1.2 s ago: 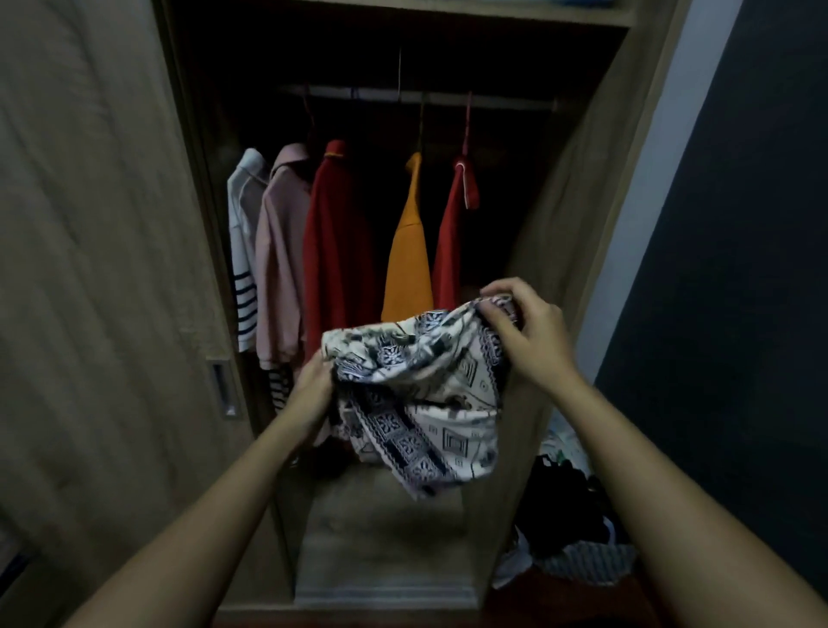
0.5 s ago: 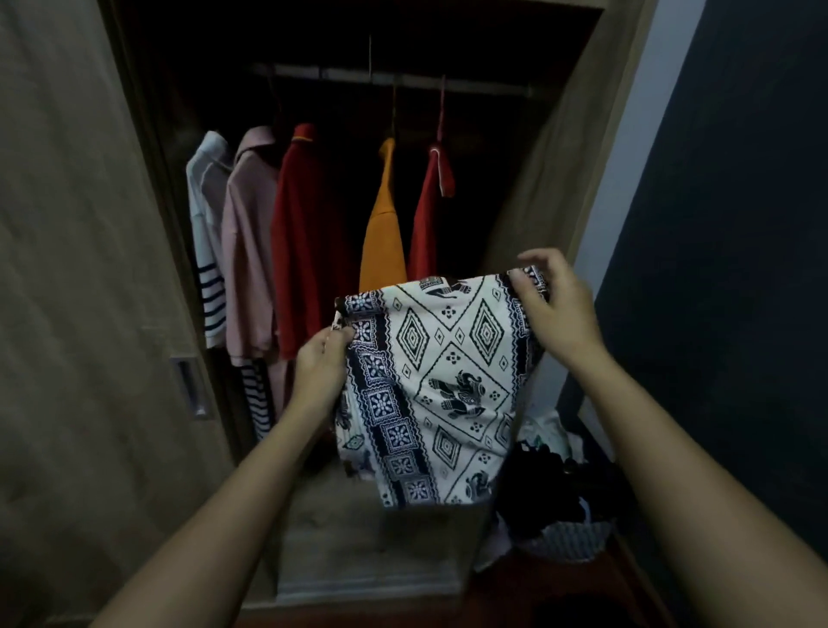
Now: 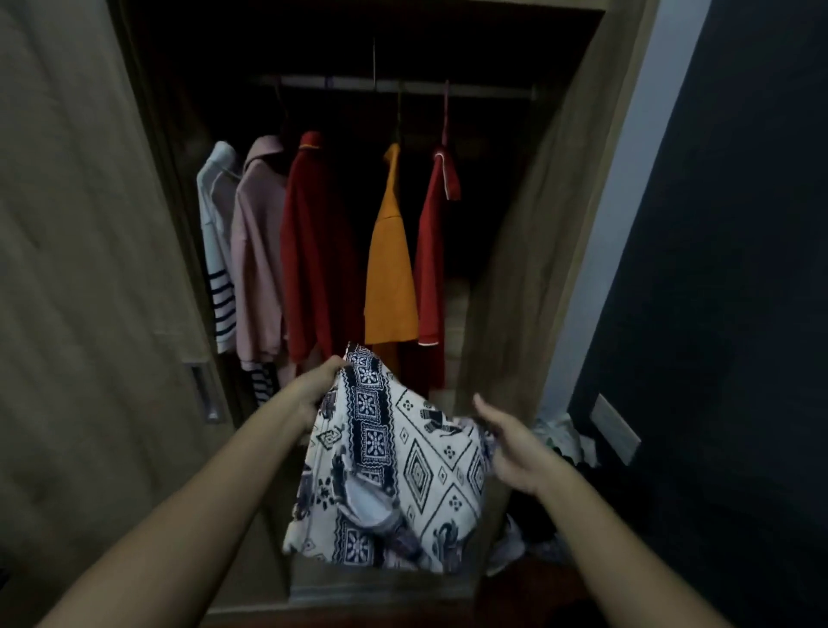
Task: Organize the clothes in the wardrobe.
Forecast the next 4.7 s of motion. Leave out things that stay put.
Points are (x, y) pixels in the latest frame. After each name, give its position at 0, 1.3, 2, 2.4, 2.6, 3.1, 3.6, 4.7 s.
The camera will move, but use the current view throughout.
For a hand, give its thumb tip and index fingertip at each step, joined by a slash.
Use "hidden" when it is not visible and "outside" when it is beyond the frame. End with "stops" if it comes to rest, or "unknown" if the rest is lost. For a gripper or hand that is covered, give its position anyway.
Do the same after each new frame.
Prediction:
black and white patterned garment: (388, 466) (418, 412) (419, 406) (418, 401) (413, 400) (411, 386) (361, 273) outside
left hand: (354, 366)/(361, 386) (361, 393)/(371, 343) (354, 396)/(347, 386) unknown
right hand: (469, 397)/(449, 420) (475, 446)/(477, 357) (486, 376)/(481, 371) (486, 352)/(494, 350) (476, 355)/(468, 362) (485, 350)/(505, 330) (427, 298)/(441, 223) outside

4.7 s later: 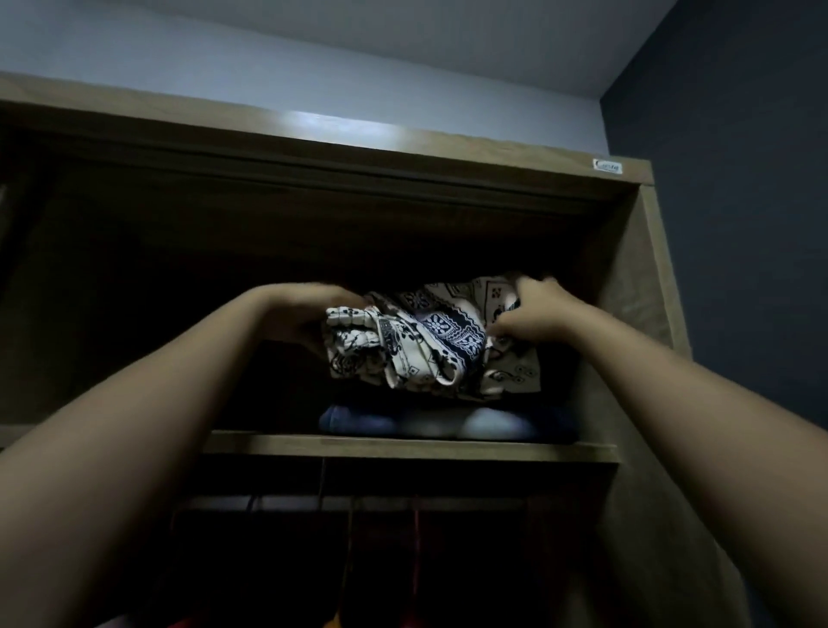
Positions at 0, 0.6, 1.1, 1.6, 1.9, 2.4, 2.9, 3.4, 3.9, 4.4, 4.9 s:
black and white patterned garment: (431, 337) (423, 376) (441, 366) (434, 375) (431, 382) (431, 382) hidden hidden hidden hidden hidden
left hand: (365, 323)/(374, 342) (403, 386)/(426, 343) (380, 372)/(399, 341) (375, 389)/(407, 328) (361, 400)/(387, 316) outside/(102, 571) outside outside outside outside outside
right hand: (490, 331)/(508, 309) (492, 399)/(456, 361) (509, 348)/(473, 339) (522, 396)/(487, 362) (508, 403)/(492, 332) outside unknown

